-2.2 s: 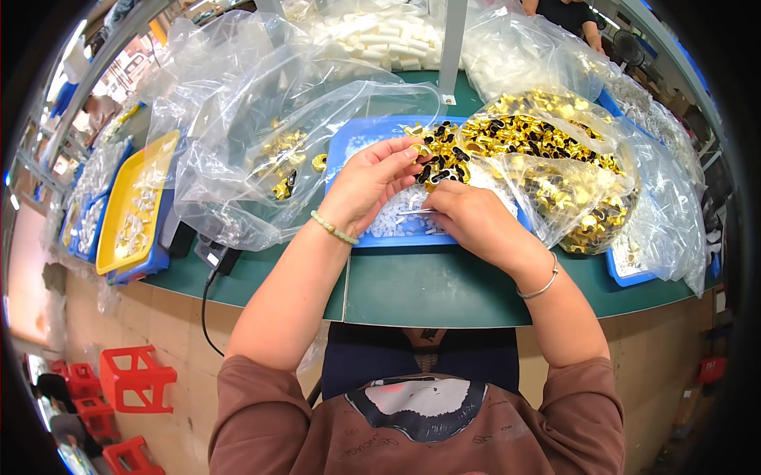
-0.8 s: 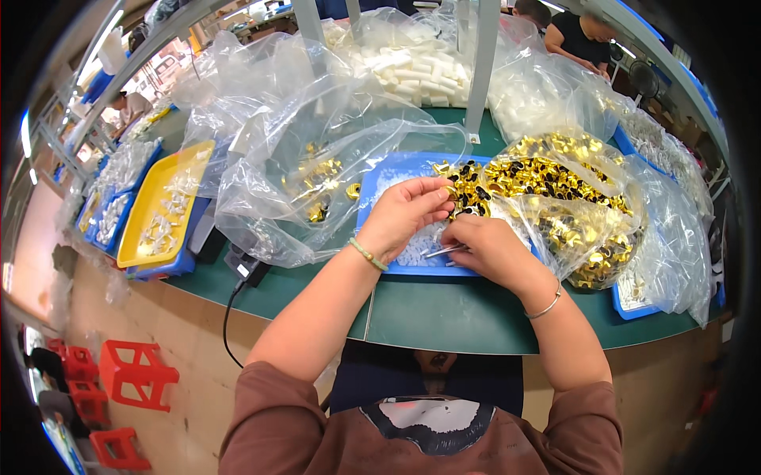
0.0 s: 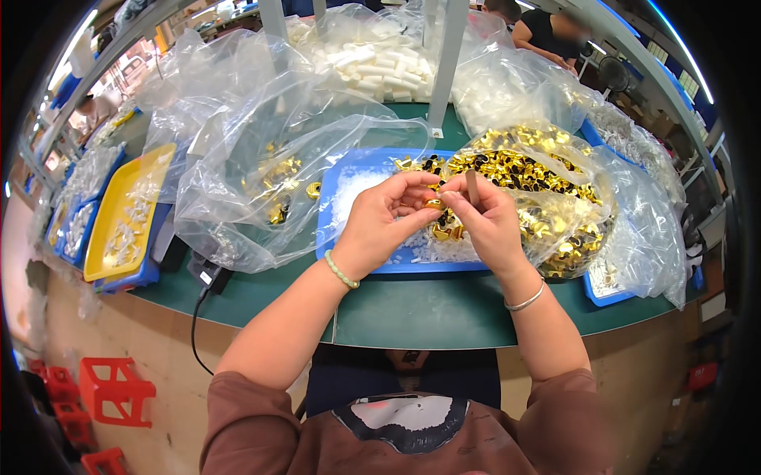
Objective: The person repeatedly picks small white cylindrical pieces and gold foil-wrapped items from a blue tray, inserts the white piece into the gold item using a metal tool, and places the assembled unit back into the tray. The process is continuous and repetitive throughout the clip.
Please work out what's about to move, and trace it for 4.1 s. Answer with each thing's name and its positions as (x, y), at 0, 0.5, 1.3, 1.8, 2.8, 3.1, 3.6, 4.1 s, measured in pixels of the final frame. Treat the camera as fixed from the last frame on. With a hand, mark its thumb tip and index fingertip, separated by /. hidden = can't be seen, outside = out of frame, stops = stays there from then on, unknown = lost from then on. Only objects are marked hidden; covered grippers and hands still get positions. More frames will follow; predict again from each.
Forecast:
metal tweezers: (472, 190) (468, 206) (471, 222) (470, 226) (444, 219) (462, 221) (451, 220) (453, 218)
gold oval shell with black inside: (434, 203) (436, 207) (435, 212) (437, 210) (415, 181) (410, 183) stops
left hand: (435, 214)/(435, 182) (435, 217)/(438, 192) (436, 222)/(439, 194) (436, 220)/(439, 194) (404, 177)/(410, 170) stops
right hand: (447, 196)/(446, 197) (447, 207)/(449, 202) (450, 212)/(452, 206) (450, 212)/(451, 206) (442, 225)/(441, 221) (440, 217)/(441, 225) (430, 233)/(431, 224) (431, 232)/(431, 227)

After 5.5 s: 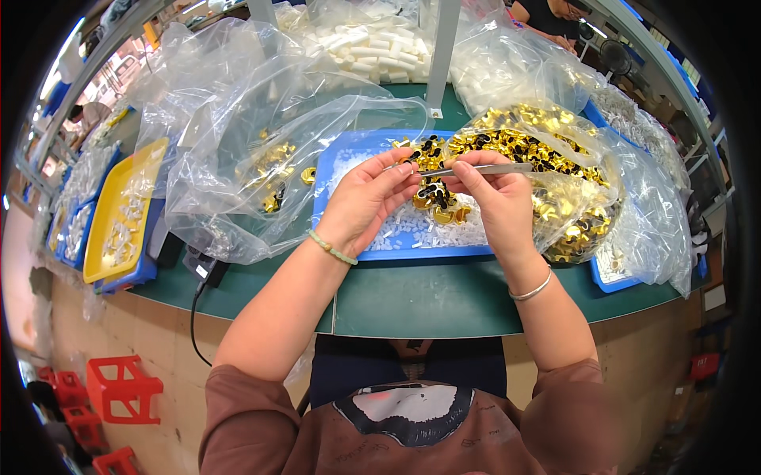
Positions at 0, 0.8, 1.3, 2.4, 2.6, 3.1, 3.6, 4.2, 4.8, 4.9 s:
metal tweezers: (476, 170) (487, 168) (482, 171) (473, 187) (476, 185) (465, 194) (467, 189) (479, 173) stops
gold oval shell with black inside: (407, 167) (412, 174) (414, 176) (414, 178) (417, 174) (414, 178) stops
left hand: (406, 167)/(411, 156) (400, 162)/(420, 160) (405, 164)/(423, 162) (410, 180)/(424, 166) (409, 177)/(425, 165) (408, 181)/(422, 167) (408, 173)/(421, 166) (406, 169)/(422, 165) (411, 169)/(426, 170) (412, 171)/(428, 171)
right hand: (462, 166)/(457, 160) (469, 165)/(465, 157) (461, 169)/(461, 163) (445, 183)/(449, 175) (448, 182)/(453, 175) (440, 188)/(445, 180) (441, 183)/(448, 178) (452, 171)/(456, 166) stops

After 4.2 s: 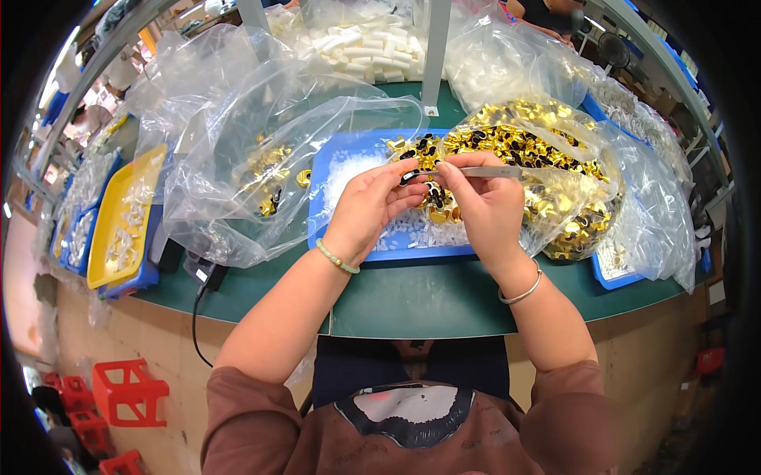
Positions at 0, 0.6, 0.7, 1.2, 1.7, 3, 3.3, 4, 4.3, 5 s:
metal tweezers: (473, 171) (474, 173) (474, 172) (469, 175) (471, 174) (467, 178) (465, 179) (463, 179) (474, 178) (451, 178)
left hand: (399, 169)/(417, 165) (404, 170)/(420, 169) (406, 172)/(423, 170) (406, 183)/(418, 172) (405, 183)/(418, 172) (403, 175)/(417, 171) (405, 182)/(417, 173) (406, 181)/(419, 176) (404, 178)/(417, 174) (410, 175)/(426, 174)

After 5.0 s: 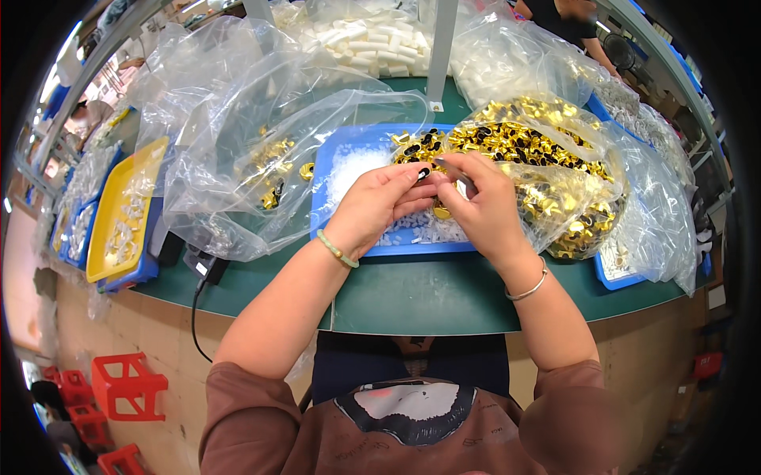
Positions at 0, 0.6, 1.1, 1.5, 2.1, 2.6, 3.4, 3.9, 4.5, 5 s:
metal tweezers: (455, 173) (489, 172) (463, 184) (457, 188) (462, 184) (464, 180) (461, 188) (463, 188) (461, 189) (472, 184)
right hand: (445, 175)/(444, 163) (479, 161)/(459, 159) (439, 184)/(442, 171) (437, 186)/(438, 175) (439, 182)/(442, 172) (443, 178)/(444, 170) (436, 187)/(440, 176) (438, 187)/(441, 176) (435, 186)/(438, 176) (444, 181)/(450, 174)

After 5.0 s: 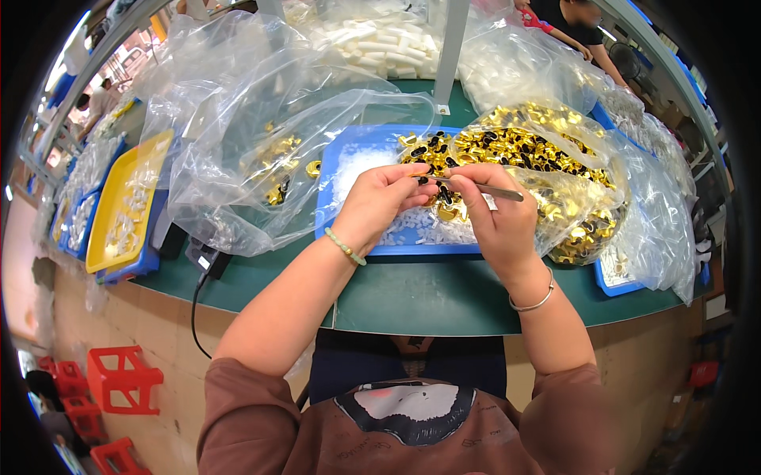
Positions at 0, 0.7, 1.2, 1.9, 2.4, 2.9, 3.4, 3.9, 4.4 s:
metal tweezers: (479, 188) (476, 190) (465, 191) (497, 180) (505, 178) (445, 206) (405, 225) (411, 226) (421, 223)
left hand: (417, 177)/(428, 170) (413, 170)/(429, 171) (415, 171)/(433, 173) (412, 165)/(426, 163) (279, 161)/(280, 154) (403, 195)/(403, 184) (413, 198)/(412, 186) (411, 197)/(409, 190) (419, 194)/(422, 181)
right hand: (452, 184)/(458, 176) (450, 186)/(455, 176) (443, 187)/(448, 177) (478, 171)/(476, 164) (494, 166)/(488, 158) (453, 173)/(452, 165) (423, 232)/(427, 221) (427, 230)/(429, 222) (434, 227)/(435, 219)

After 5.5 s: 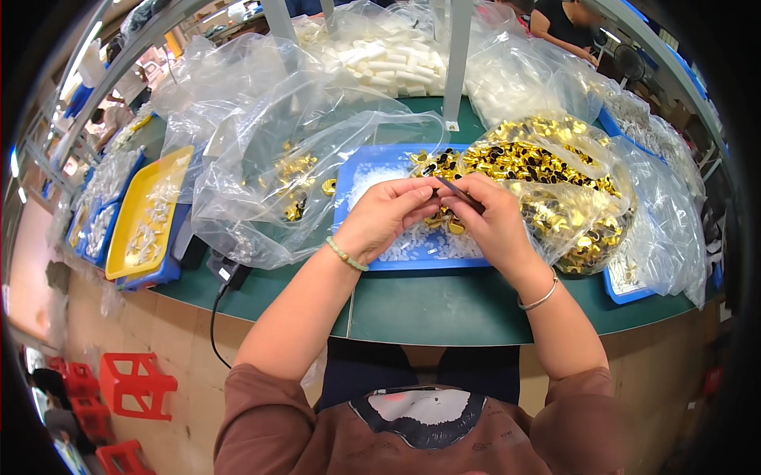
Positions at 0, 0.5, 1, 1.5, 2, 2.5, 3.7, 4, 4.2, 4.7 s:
metal tweezers: (460, 195) (473, 191) (475, 188) (481, 188) (483, 201) (475, 199) (478, 209) (472, 212) (472, 216) (471, 221)
left hand: (425, 189)/(440, 183) (439, 206)/(439, 162) (443, 201)/(438, 163) (442, 203)/(437, 161) (442, 202)/(437, 161) (446, 207)/(439, 162) (443, 203)/(438, 162) (442, 202)/(434, 161) (443, 198)/(433, 160) (440, 196)/(428, 163)

